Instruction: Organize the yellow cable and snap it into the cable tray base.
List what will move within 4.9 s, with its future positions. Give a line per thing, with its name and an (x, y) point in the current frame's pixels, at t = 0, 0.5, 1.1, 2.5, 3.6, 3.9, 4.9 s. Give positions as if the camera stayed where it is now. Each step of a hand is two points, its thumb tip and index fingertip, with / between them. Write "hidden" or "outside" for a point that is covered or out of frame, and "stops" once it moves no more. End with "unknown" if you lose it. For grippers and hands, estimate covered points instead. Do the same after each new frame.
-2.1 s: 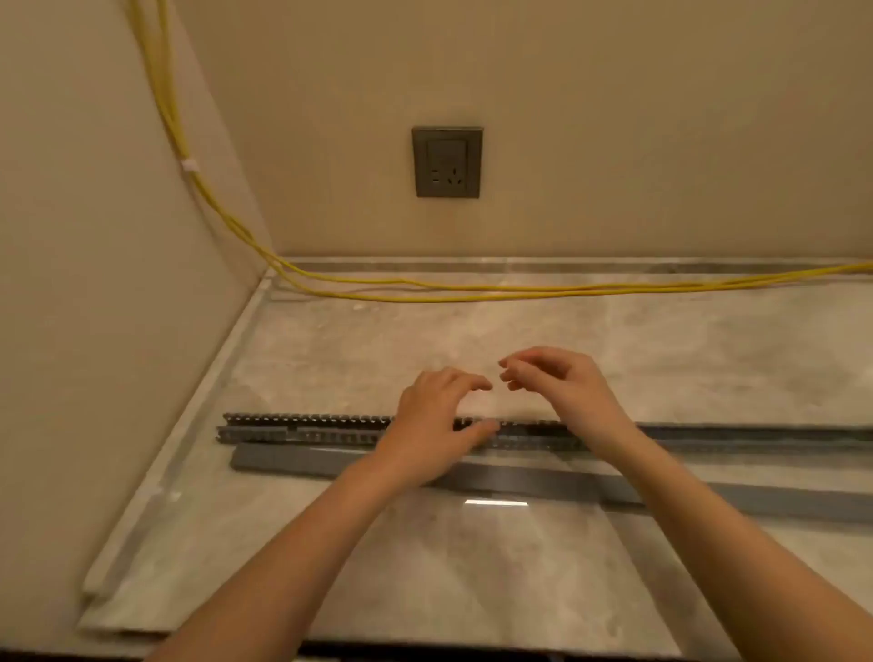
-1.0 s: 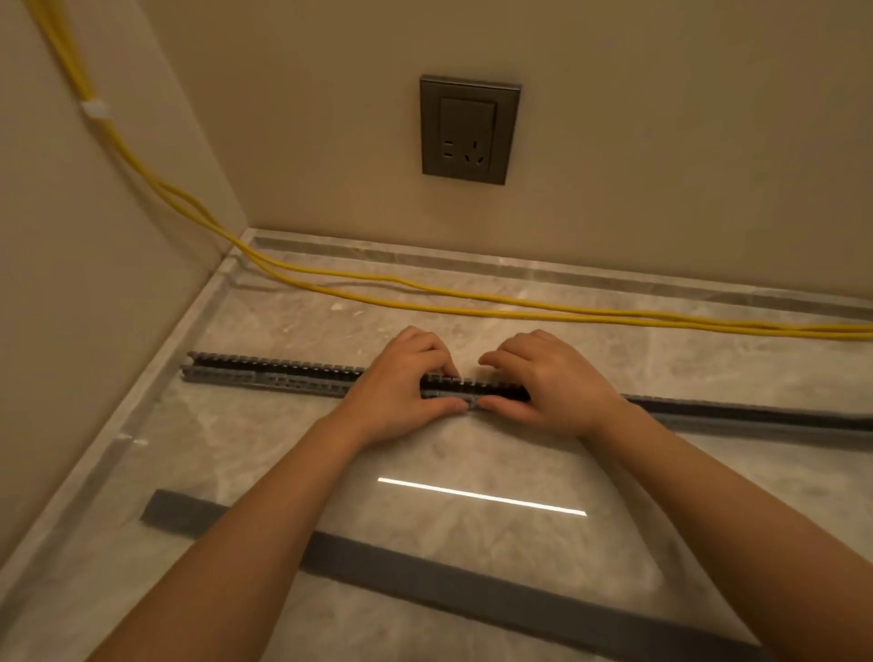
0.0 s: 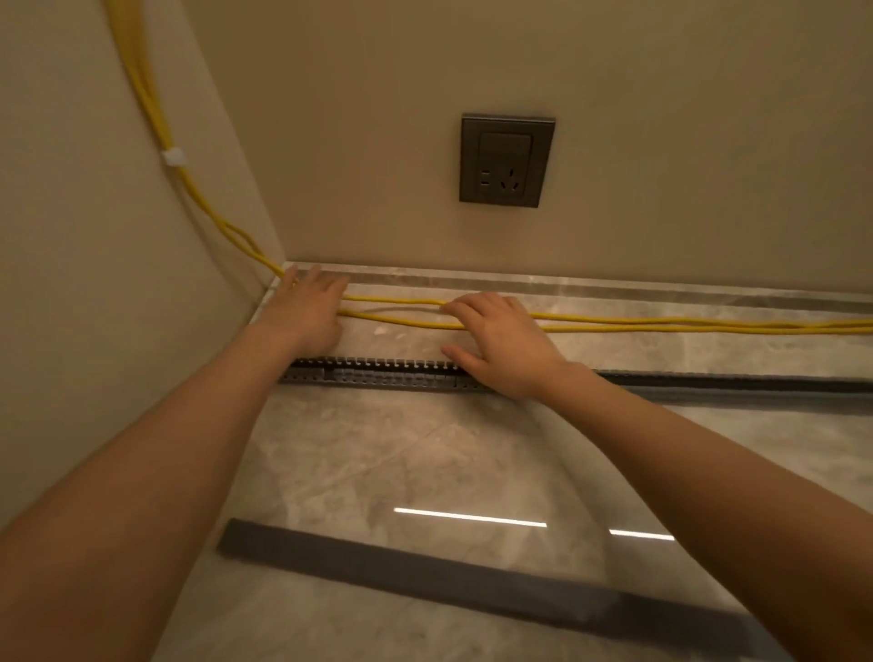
yellow cable bundle: (614, 325) (594, 330) (593, 331) (570, 359) (566, 331) (570, 365) (565, 366)
left hand: (337, 315)/(347, 272) (327, 314)/(325, 313) (325, 324)/(328, 300) (271, 336)/(275, 337) (263, 328)/(259, 323) (252, 338)/(250, 332) (243, 375)/(240, 346)
right hand: (443, 343)/(441, 304) (409, 336)/(418, 308) (435, 321)/(446, 317) (403, 334)/(408, 329) (392, 313)/(392, 306) (383, 344)/(378, 342) (405, 385)/(388, 360)

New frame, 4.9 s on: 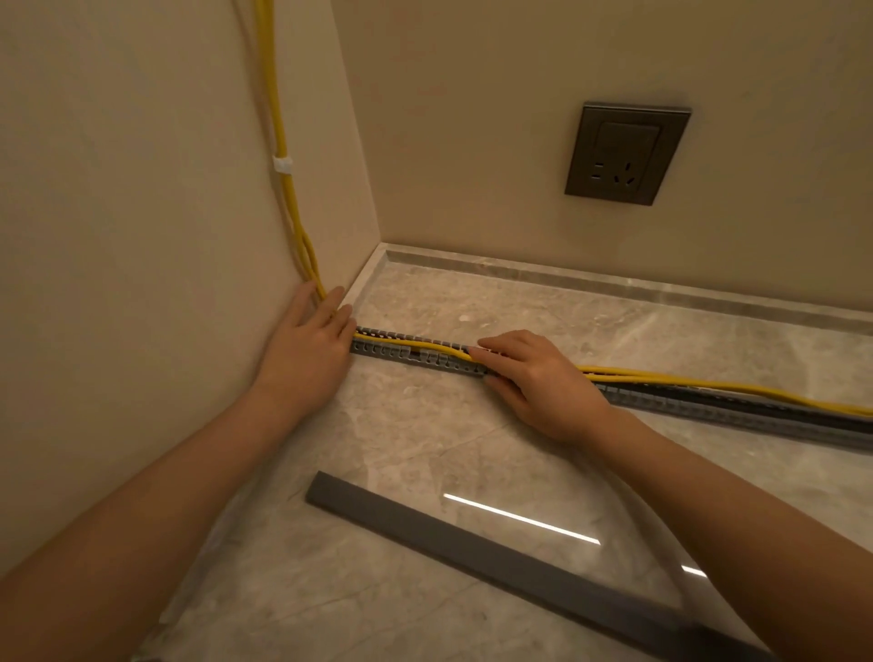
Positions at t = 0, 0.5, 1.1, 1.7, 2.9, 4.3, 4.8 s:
yellow cable bundle: (668, 379) (679, 381) (712, 386) (731, 390) (720, 402) (715, 404) (728, 402)
left hand: (342, 344)/(341, 317) (476, 382)/(476, 347) (485, 346)/(478, 337) (565, 338)/(548, 306) (566, 340)/(553, 320) (773, 441)/(736, 364) (808, 469)/(735, 364)
right hand: (490, 375)/(476, 349) (477, 398)/(475, 335) (581, 398)/(563, 361) (601, 426)/(585, 379) (671, 448)/(695, 397) (841, 387)/(831, 394) outside

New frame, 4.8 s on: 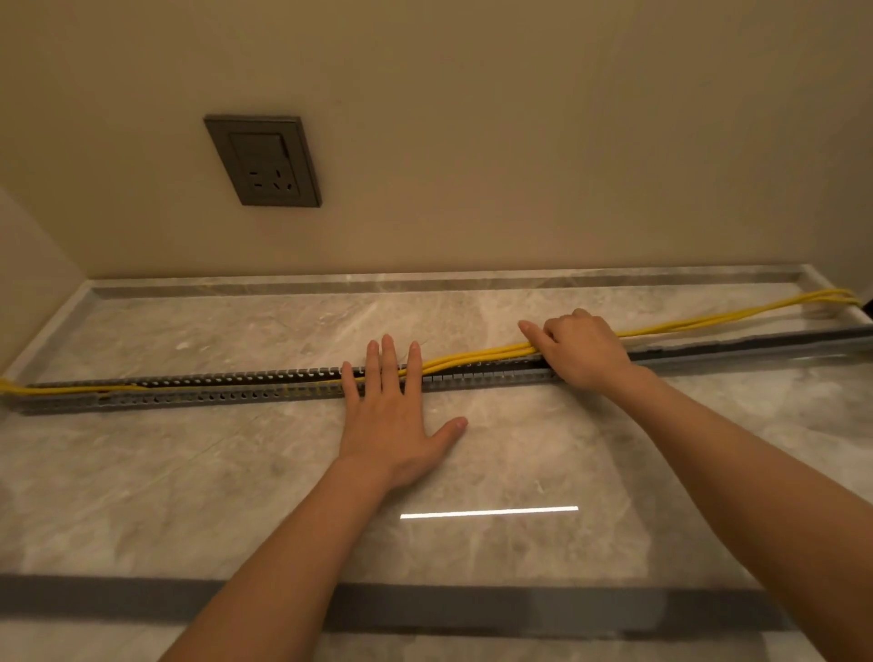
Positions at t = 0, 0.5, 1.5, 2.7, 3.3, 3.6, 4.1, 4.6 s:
yellow cable bundle: (416, 370) (407, 375) (371, 385) (457, 372) (458, 372) (454, 373) (470, 372) (470, 373)
left hand: (463, 411)/(412, 336) (466, 412)/(414, 337) (453, 393)/(441, 346) (590, 383)/(548, 330) (597, 386)/(552, 330) (595, 384)/(553, 332) (635, 389)/(618, 335) (641, 389)/(619, 341)
right hand: (524, 321)/(558, 361) (543, 345)/(549, 345) (458, 404)/(462, 351) (687, 307)/(689, 335) (700, 309)/(715, 329) (696, 328)/(717, 344) (669, 350)/(663, 337) (635, 389)/(626, 339)

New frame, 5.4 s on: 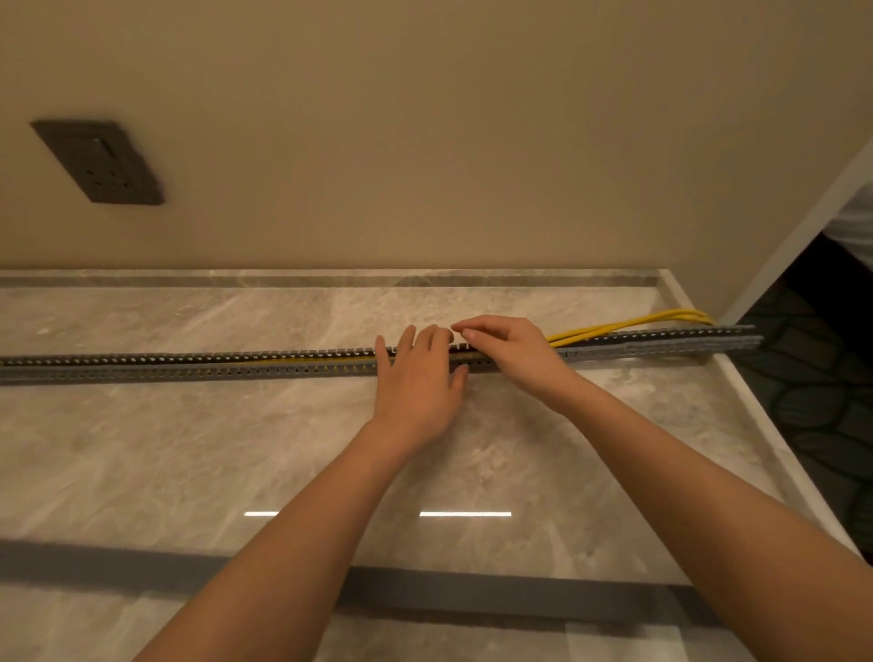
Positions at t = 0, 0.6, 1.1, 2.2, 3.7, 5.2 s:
yellow cable bundle: (266, 363) (278, 374) (298, 378) (329, 376) (349, 373) (354, 362)
left hand: (463, 357)/(450, 331) (564, 362)/(544, 314) (563, 370)/(554, 318) (629, 386)/(621, 318) (639, 389)/(627, 322) (693, 388)/(682, 324)
right hand: (465, 332)/(450, 326) (607, 300)/(596, 312) (633, 309)/(663, 318) (655, 332)/(641, 325) (777, 310)/(774, 350) (684, 371)/(696, 319)

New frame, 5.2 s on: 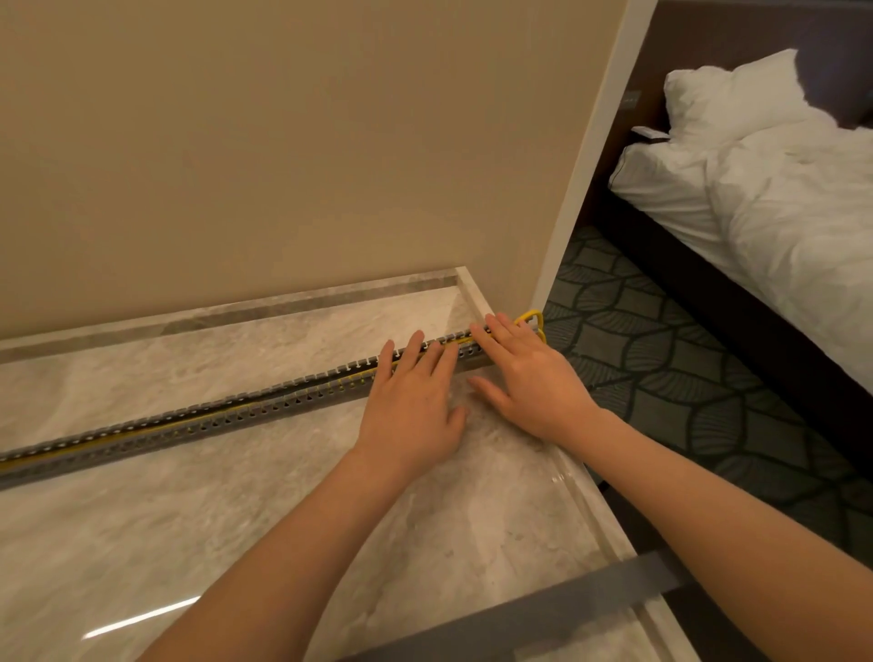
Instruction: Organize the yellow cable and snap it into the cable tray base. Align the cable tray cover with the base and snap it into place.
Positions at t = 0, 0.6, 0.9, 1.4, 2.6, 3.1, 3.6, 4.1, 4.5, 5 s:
yellow cable bundle: (170, 424) (174, 426) (176, 428) (171, 432) (81, 412) stops
flat gray cable tray cover: (484, 631) (484, 631) (484, 631) (484, 631) (484, 631) (484, 631) (484, 631) (116, 625) (139, 610) (146, 613)
left hand: (471, 392)/(453, 328) (466, 388)/(459, 326) (465, 392)/(458, 328) (466, 395)/(458, 328) (393, 432)/(389, 372) outside unknown
right hand: (467, 374)/(472, 318) (549, 313)/(515, 327) (525, 310)/(515, 327) (534, 305)/(537, 321) (418, 402)/(434, 341) outside outside outside outside outside

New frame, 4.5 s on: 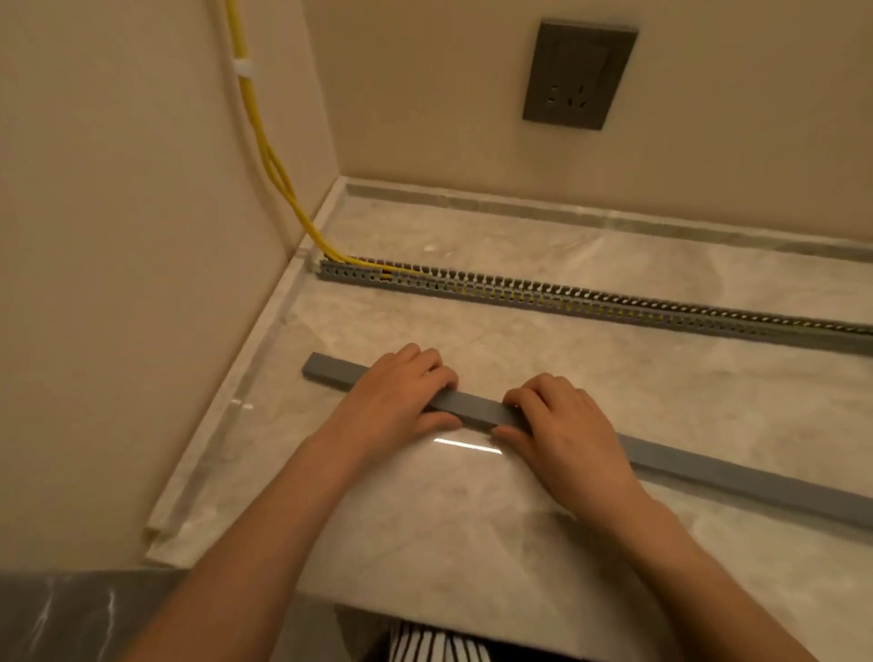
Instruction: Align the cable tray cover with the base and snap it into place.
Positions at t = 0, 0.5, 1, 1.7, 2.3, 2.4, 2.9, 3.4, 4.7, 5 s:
gray slotted cable tray base: (655, 313) (655, 313) (655, 313) (655, 313) (655, 313) (670, 348) (676, 337) (681, 333) (655, 328) (676, 337)
flat gray cable tray cover: (641, 455) (669, 462) (715, 340) (661, 331) (664, 326) (669, 322) (678, 315) (694, 292) (686, 248) (684, 294)
left hand: (466, 414)/(457, 383) (451, 420)/(445, 392) (510, 295)/(502, 278) (474, 267)/(468, 251) (337, 232)/(291, 211) (335, 234)/(312, 229) (336, 225)/(347, 224) stops
right hand: (496, 432)/(512, 409) (479, 432)/(535, 436) (550, 303)/(596, 300) (459, 283)/(481, 263) (454, 289)/(486, 271) (459, 288)/(489, 270) (467, 256)/(495, 260) (464, 229)/(515, 226) (443, 188)/(455, 158) (460, 251)/(460, 222)

